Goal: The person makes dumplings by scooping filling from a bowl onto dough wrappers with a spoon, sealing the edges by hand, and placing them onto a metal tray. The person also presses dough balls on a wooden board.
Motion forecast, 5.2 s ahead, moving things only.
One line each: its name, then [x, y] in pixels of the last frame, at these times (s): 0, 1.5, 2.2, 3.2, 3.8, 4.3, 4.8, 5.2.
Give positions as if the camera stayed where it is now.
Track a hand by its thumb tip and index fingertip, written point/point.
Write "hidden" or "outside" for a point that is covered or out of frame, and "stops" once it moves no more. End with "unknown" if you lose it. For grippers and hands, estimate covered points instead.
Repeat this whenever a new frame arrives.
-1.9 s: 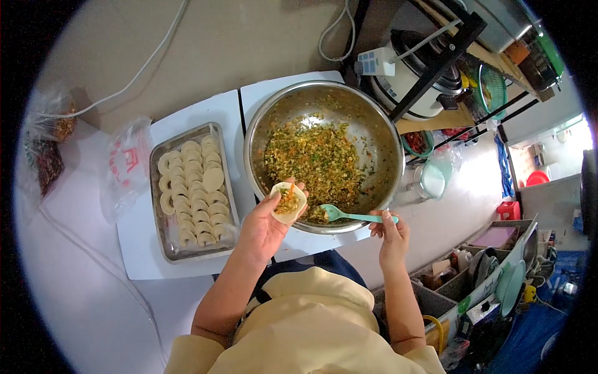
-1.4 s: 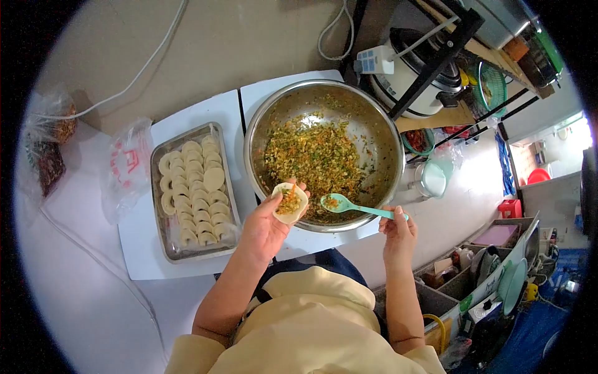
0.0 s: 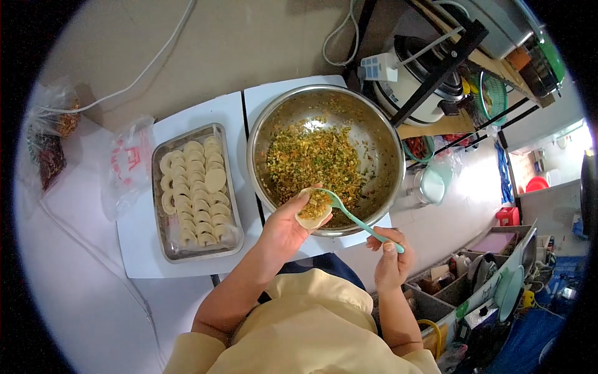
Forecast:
dumpling wrapper with filling: [314, 208] [323, 220] [327, 220] [343, 216] [358, 208] [365, 205] [364, 215] [360, 221]
left hand: [304, 196]/[319, 187] [319, 206]/[337, 197] [314, 200]/[341, 200] [346, 227]/[357, 199] [362, 220]/[370, 194] [363, 213]/[368, 197] [361, 219]/[366, 205] [359, 223]/[363, 212]
right hand: [388, 242]/[377, 230] [335, 233]/[335, 210] [333, 241]/[333, 234] [351, 226]/[357, 209] [369, 215]/[376, 203] [379, 211]/[379, 192] [385, 214]/[389, 204] [374, 222]/[379, 215]

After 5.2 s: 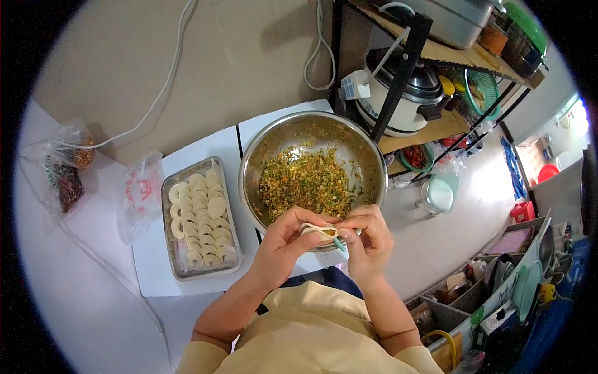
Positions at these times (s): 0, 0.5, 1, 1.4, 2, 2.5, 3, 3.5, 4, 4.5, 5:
dumpling wrapper with filling: [320, 232] [315, 229] [311, 222] [314, 222] [316, 226] [314, 225] [319, 214] [322, 219] [321, 221] [320, 222] [317, 226]
left hand: [317, 234]/[322, 224] [315, 231]/[319, 222] [314, 225]/[312, 216] [321, 230]/[318, 203] [328, 234]/[325, 195] [323, 232]/[321, 191] [326, 225]/[329, 207] [326, 234]/[334, 218] [326, 236]/[331, 217] [326, 237]/[331, 217] [325, 235]/[326, 214]
right hand: [336, 232]/[338, 225] [332, 231]/[335, 218] [328, 223]/[332, 217] [329, 222]/[330, 216] [325, 220]/[322, 207] [322, 222]/[319, 212] [332, 215]/[331, 207] [327, 229]/[322, 214] [328, 224]/[326, 215] [323, 232]/[321, 221] [326, 223]/[326, 214]

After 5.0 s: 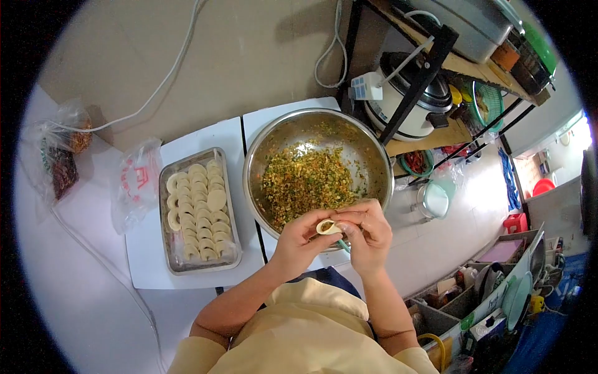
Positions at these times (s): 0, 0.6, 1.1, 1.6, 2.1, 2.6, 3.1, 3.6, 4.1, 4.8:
dumpling wrapper with filling: [328, 227] [330, 227] [329, 228] [331, 233] [327, 232] [319, 226] [311, 225] [303, 226] [264, 231] [227, 273]
left hand: [335, 236]/[337, 216] [339, 237]/[343, 224] [335, 238]/[339, 229] [334, 236]/[338, 235] [329, 236]/[335, 232] [326, 240]/[332, 232] [322, 235]/[326, 218] [305, 231]/[313, 224] [264, 236]/[271, 229] [228, 279]/[230, 257]
right hand: [338, 225]/[339, 216] [338, 227]/[336, 217] [336, 226]/[332, 220] [335, 223]/[332, 216] [327, 224]/[325, 213] [320, 217]/[315, 215] [327, 215]/[313, 208] [320, 224]/[322, 239] [281, 243]/[282, 257] [230, 270]/[231, 265]

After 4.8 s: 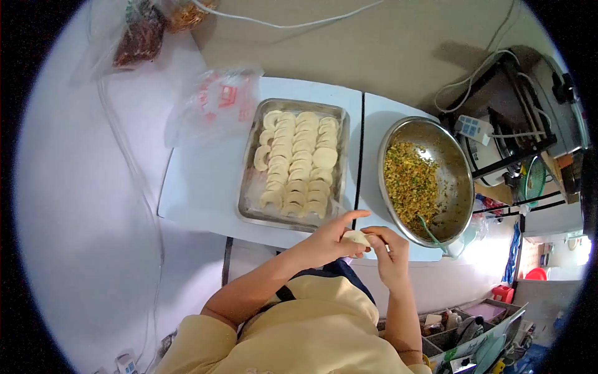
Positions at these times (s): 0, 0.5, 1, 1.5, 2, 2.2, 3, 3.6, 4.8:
mint green plastic spoon: [432, 235] [432, 235] [432, 235] [432, 235] [432, 235] [432, 235] [423, 226] [426, 235] [426, 220]
dumpling wrapper with filling: [356, 239] [301, 212] [260, 171] [261, 176] stops
round dumpling wrapper: [324, 158] [324, 158] [324, 158] [324, 158] [327, 159] [324, 152] [371, 205] [375, 199] [416, 192]
left hand: [364, 245]/[368, 223] [308, 220]/[309, 203] [261, 177]/[254, 168] [285, 162]/[282, 157] [323, 154]/[317, 149] [327, 153]/[322, 147] [367, 190]/[373, 190] [381, 190]/[382, 186] [416, 181]/[424, 185]
right hand: [370, 237]/[366, 232] [314, 226]/[312, 207] [344, 239]/[342, 221] [405, 242]/[401, 232] [468, 258]/[464, 250] [443, 257]/[451, 239] [436, 234]/[432, 228] [447, 242]/[436, 238] [426, 258]/[433, 240]

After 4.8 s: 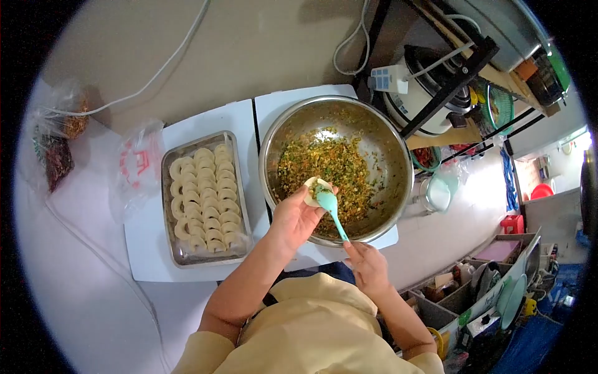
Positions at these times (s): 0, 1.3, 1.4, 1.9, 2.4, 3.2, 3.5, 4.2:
mint green plastic spoon: [335, 220] hidden hidden [348, 210] [348, 210] hidden hidden hidden
round dumpling wrapper: [318, 191] [335, 224] [336, 228] [342, 232] [347, 219] [350, 215] [349, 218] [346, 220]
left hand: [304, 183]/[321, 180] [340, 234]/[347, 209] [345, 250]/[350, 211] [347, 246]/[356, 216] [344, 224]/[354, 204] [351, 221]/[358, 199] [349, 224]/[356, 207] [345, 221]/[348, 210]
right hand: [349, 263]/[346, 243] [343, 242]/[347, 234] [345, 244]/[350, 236] [351, 243]/[353, 227] [362, 229]/[368, 212] [362, 225]/[367, 215] stops

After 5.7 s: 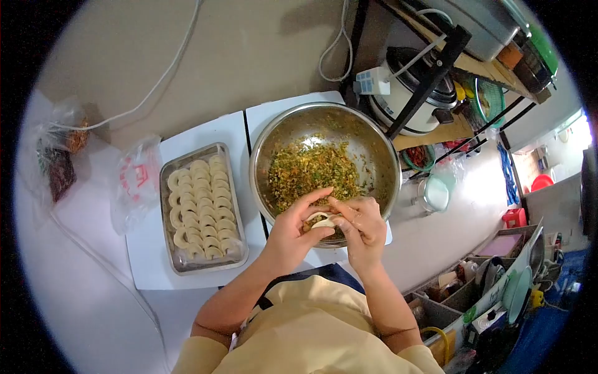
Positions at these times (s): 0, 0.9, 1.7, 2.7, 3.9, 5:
round dumpling wrapper: [321, 222] [318, 223] [333, 222] [330, 234] [332, 228] [326, 229]
left hand: [332, 230]/[329, 191] [327, 231]/[329, 185] [341, 239]/[347, 218] [339, 246]/[345, 228] [334, 234]/[341, 228] [330, 234]/[335, 231]
right hand: [336, 221]/[335, 213] [329, 220]/[328, 214] [341, 235]/[337, 220] [337, 242]/[339, 226] [335, 226]/[335, 220] [328, 218]/[323, 217]

